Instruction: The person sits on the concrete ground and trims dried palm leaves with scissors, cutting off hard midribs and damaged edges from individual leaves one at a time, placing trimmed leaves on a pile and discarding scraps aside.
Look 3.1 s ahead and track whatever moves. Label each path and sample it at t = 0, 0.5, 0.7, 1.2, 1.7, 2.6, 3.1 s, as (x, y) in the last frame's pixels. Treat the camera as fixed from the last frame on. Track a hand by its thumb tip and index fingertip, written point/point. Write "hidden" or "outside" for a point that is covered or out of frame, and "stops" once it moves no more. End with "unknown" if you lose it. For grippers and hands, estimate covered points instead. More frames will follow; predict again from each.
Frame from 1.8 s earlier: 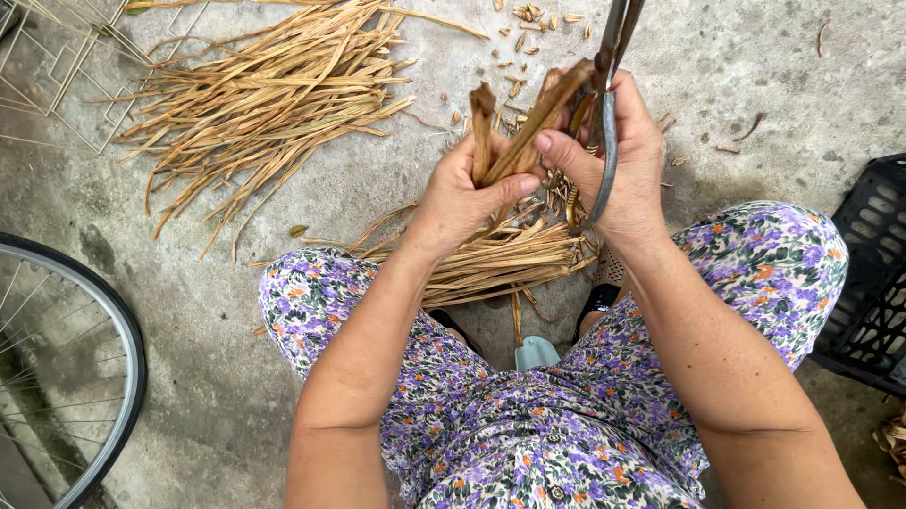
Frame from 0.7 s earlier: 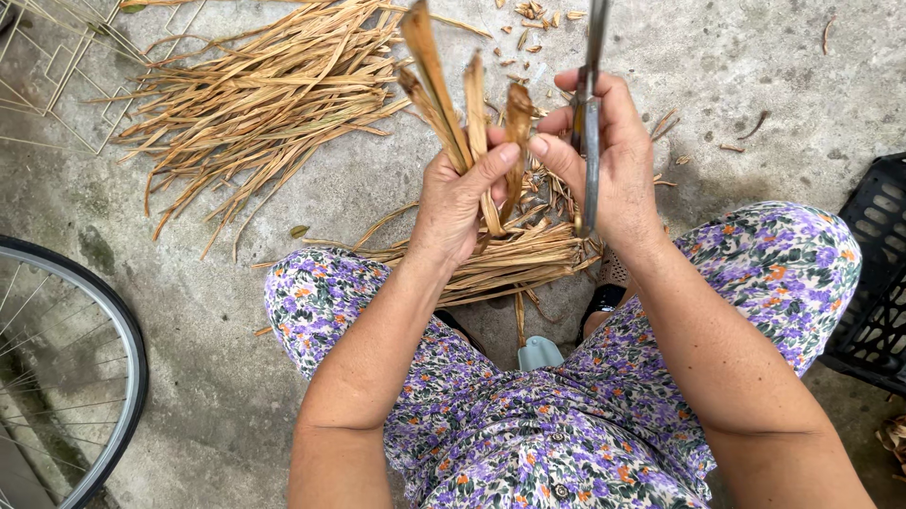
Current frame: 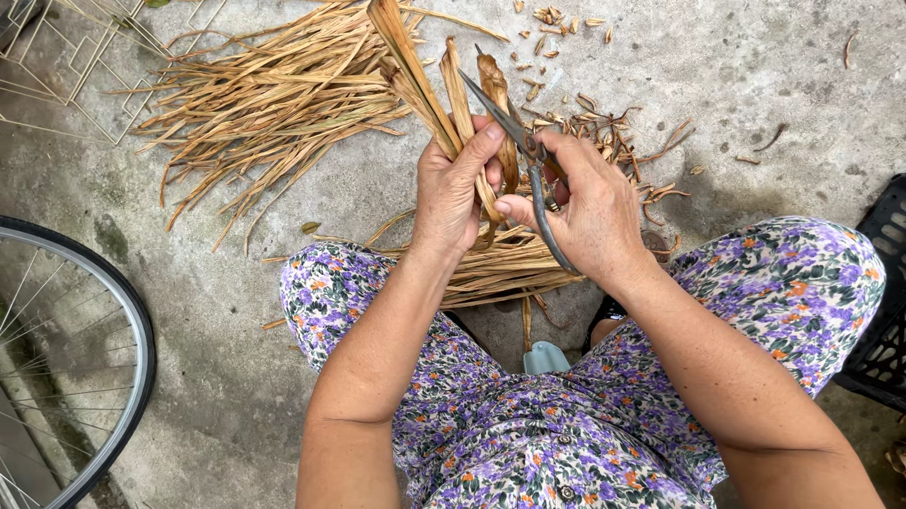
large metal scissors: (529, 147) (542, 163) (568, 138) (584, 119) (647, 99) (535, 150) (533, 163)
small bunch of dried palm leaves: (462, 134) (470, 134) (478, 134) (505, 147) (565, 160) (458, 141) (463, 141)
left hand: (493, 132)/(490, 128) (504, 134)/(498, 130) (512, 146)/(510, 137) (533, 152)/(542, 127) (566, 190)/(559, 155) (493, 132)/(484, 118) (497, 132)/(487, 125)
right hand: (499, 212)/(544, 142) (507, 193)/(529, 158) (528, 169)/(547, 143) (536, 154)/(554, 124) (566, 130)/(610, 92) (497, 203)/(531, 134) (500, 199)/(517, 161)

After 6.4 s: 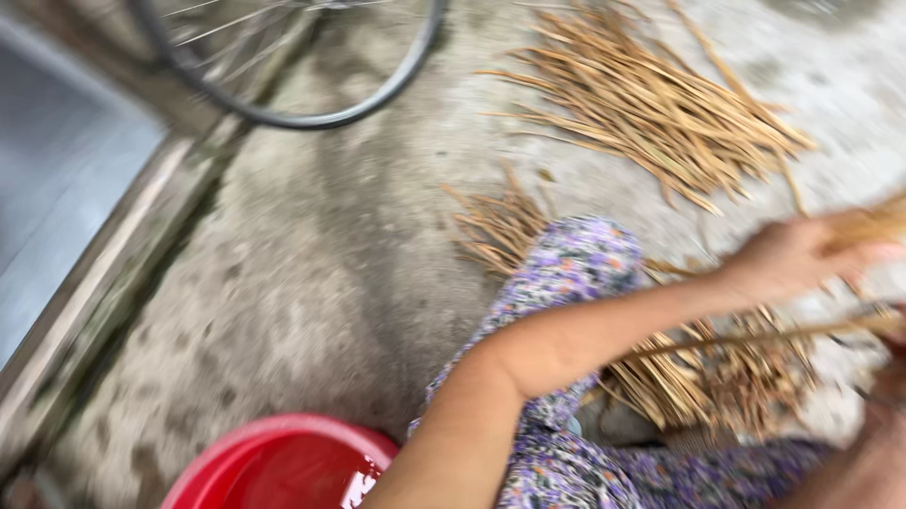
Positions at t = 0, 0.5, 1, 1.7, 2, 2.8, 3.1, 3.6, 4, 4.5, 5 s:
large metal scissors: hidden (897, 344) outside (861, 346) (814, 330) (808, 331) (830, 332) outside outside outside outside
small bunch of dried palm leaves: (856, 233) (797, 301) (799, 307) (781, 286) (778, 282) (776, 283) (778, 286) (793, 313) (816, 353) (786, 346) (767, 329)
left hand: (899, 254)/(897, 220) (828, 332)/(835, 318) (845, 332)/(849, 314) (828, 299)/(824, 287) (830, 288)/(827, 276) (826, 290)/(823, 279) (824, 298)/(826, 286) (822, 316)/(820, 313) (808, 377)/(828, 344) (829, 318)/(817, 330) (818, 333)/(824, 326)

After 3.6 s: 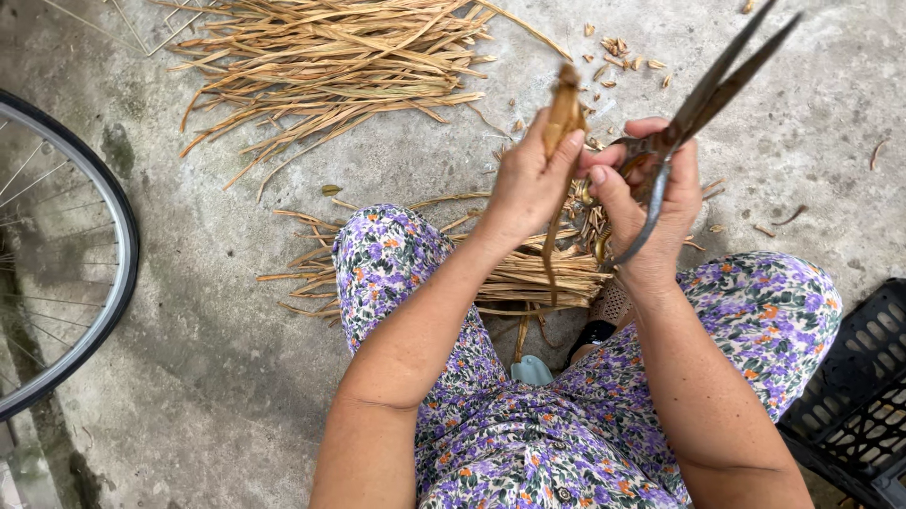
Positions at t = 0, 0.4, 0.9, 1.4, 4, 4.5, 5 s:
large metal scissors: (671, 139) (690, 129) (693, 128) (685, 126) (695, 135) (692, 141) (703, 226)
small bunch of dried palm leaves: (562, 148) (597, 172) (570, 194) (551, 186) hidden hidden hidden
left hand: (579, 136)/(580, 130) (612, 189)/(604, 150) (576, 146)/(584, 153) (582, 160)/(585, 145) unknown
right hand: (592, 166)/(630, 131) (613, 149)/(662, 120) (617, 164)/(648, 115) (611, 156)/(647, 113) (660, 135)/(658, 132) (654, 151)/(656, 145) (697, 193)/(683, 204)

